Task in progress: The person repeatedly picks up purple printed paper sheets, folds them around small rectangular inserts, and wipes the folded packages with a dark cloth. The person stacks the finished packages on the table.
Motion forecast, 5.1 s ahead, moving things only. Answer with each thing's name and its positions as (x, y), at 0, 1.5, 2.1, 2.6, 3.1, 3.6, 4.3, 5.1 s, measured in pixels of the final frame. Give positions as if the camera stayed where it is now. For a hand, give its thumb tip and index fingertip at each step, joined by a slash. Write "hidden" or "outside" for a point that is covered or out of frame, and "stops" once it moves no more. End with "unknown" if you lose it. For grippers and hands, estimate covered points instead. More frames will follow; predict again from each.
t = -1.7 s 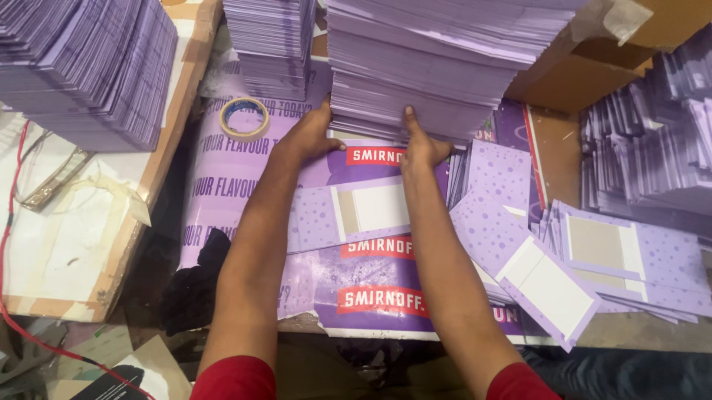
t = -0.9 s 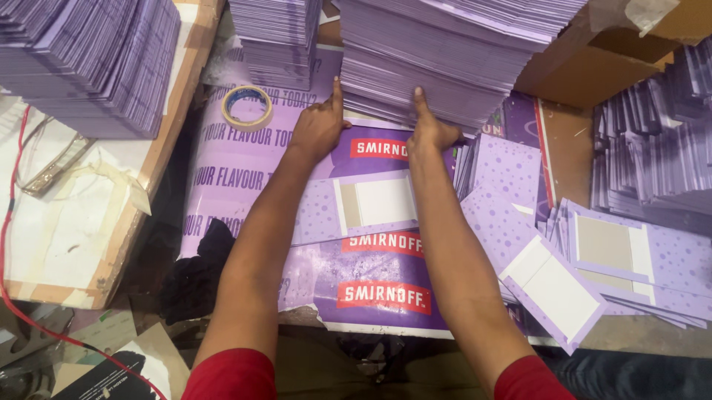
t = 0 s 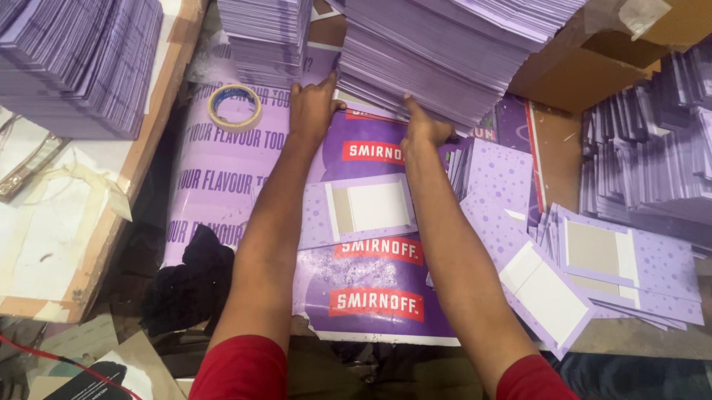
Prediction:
tall stack of purple sheets: (439, 60) (423, 72) (426, 134) (426, 134) (426, 134) (426, 134) (426, 134) hidden
small bundle of folded purple packages: (350, 211) (350, 211) (323, 232) (315, 234) (319, 226) (331, 179) (336, 197) (336, 197)
purple dotted folded package: (525, 271) (525, 271) (525, 271) (525, 271) (525, 271) (525, 271) (515, 289) (346, 304)
black cloth: (191, 283) (191, 283) (191, 283) (191, 283) (191, 283) (191, 283) (191, 283) (226, 304)
left hand: (346, 103)/(334, 68) (345, 143)/(325, 129) (345, 229)/(329, 199) (274, 210)/(231, 202) (258, 213)/(241, 207) (286, 156)/(255, 144) (479, 250)/(464, 219) (297, 304)/(289, 284)
right hand: (408, 97)/(447, 126) (401, 117)/(423, 116) (356, 260)/(412, 211) (375, 250)/(414, 223) (390, 244)/(408, 222) (374, 211)/(386, 192) (522, 344)/(607, 328) (403, 309)/(395, 296)

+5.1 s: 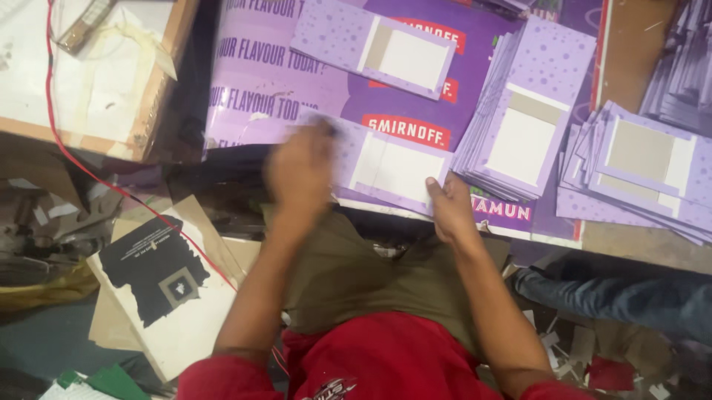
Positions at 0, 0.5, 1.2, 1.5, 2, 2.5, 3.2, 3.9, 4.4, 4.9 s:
purple dotted folded package: (376, 162) (352, 169) (348, 168) (338, 149) (317, 133) stops
purple dotted folded package: (538, 102) (538, 102) (538, 102) (538, 102) (541, 109) (563, 114) (662, 116) (349, 163) (366, 180) (363, 182)
black cloth: (273, 161) (207, 90) (303, 147) (334, 173) (315, 162) (321, 162) (405, 189) (387, 154) (333, 105) (311, 100)
left hand: (330, 146)/(324, 126) (218, 81)/(213, 68) (356, 151)/(353, 140) (369, 197)/(359, 185) (386, 185)/(340, 163) (369, 168)/(346, 151) (487, 192)/(518, 140) (404, 189)/(399, 164) (335, 125)/(340, 111) (314, 126)/(316, 113)
right hand: (431, 181)/(425, 171) (422, 208)/(406, 196) (415, 211)/(402, 200) (408, 212)/(407, 206) (485, 160)/(561, 128) (541, 176)/(582, 123) (710, 162)/(624, 117) (430, 187)/(408, 180) (428, 188)/(415, 180) (431, 189)/(417, 183)

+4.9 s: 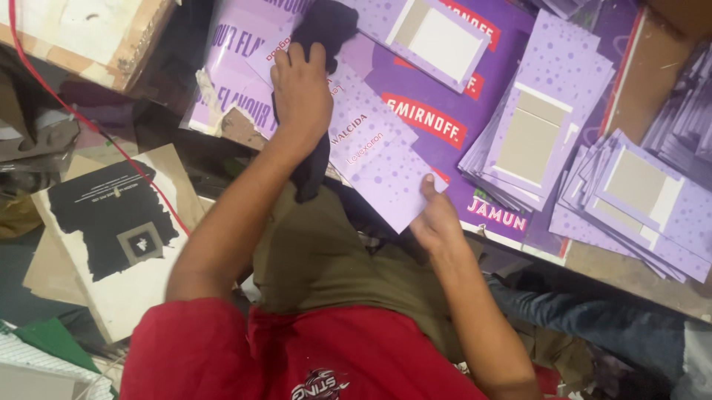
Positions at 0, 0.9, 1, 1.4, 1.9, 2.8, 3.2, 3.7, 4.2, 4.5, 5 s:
purple dotted folded package: (365, 153) (353, 152) (357, 166) (325, 105) (333, 118) (347, 50) stops
purple dotted folded package: (542, 102) (542, 102) (542, 102) (542, 102) (542, 102) (543, 104) (590, 118) (358, 128) (349, 137) (334, 129) (361, 98)
black cloth: (320, 50) (403, 164) (348, 117) (217, 123) (263, 10) (291, 32) (286, 26) (376, 83) (256, 44) (400, 138) (211, 90)
left hand: (323, 81)/(327, 66) (389, 174)/(384, 169) (338, 144)/(331, 141) (231, 118)/(217, 118) (290, 1)/outside (315, 41)/(294, 28) (307, 37)/(289, 25) (376, 113)/(375, 83) (282, 56)/(270, 43) (406, 168)/(405, 162) (246, 97)/(226, 81)
right hand: (429, 174)/(415, 165) (424, 165)/(396, 162) (424, 173)/(401, 165) (384, 159)/(356, 141) (383, 177)/(355, 151) (480, 154)/(554, 134) (606, 175)/(605, 154) (428, 142)/(433, 127) (419, 152)/(417, 140) (421, 150)/(415, 139) (400, 168)/(391, 157)

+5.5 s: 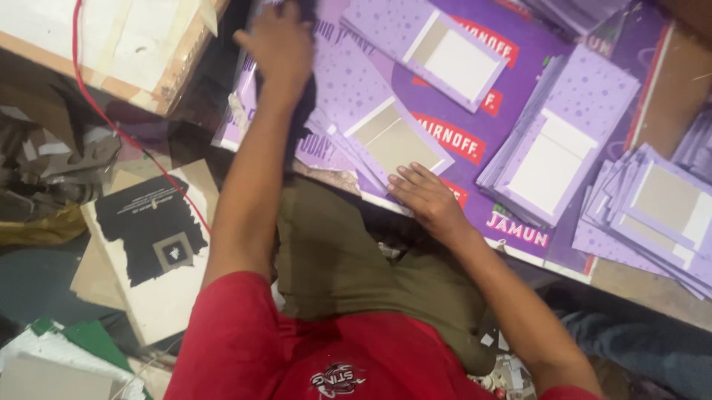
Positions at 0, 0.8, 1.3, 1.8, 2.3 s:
purple dotted folded package: (373, 120) (356, 121) stops
purple dotted folded package: (567, 133) (568, 155) (552, 144) (551, 138) (588, 159)
black cloth: (287, 56) (252, 80) (257, 78) (264, 81) (374, 128)
left hand: (308, 30)/(291, 17) (207, 42)/(204, 25) (220, 43)/(217, 22) (226, 48)/(226, 32) (390, 162)/(400, 142)
right hand: (404, 200)/(389, 188) (500, 196)/(560, 167) (498, 177)/(570, 172) (517, 177)/(586, 166) (585, 179)/(593, 175)

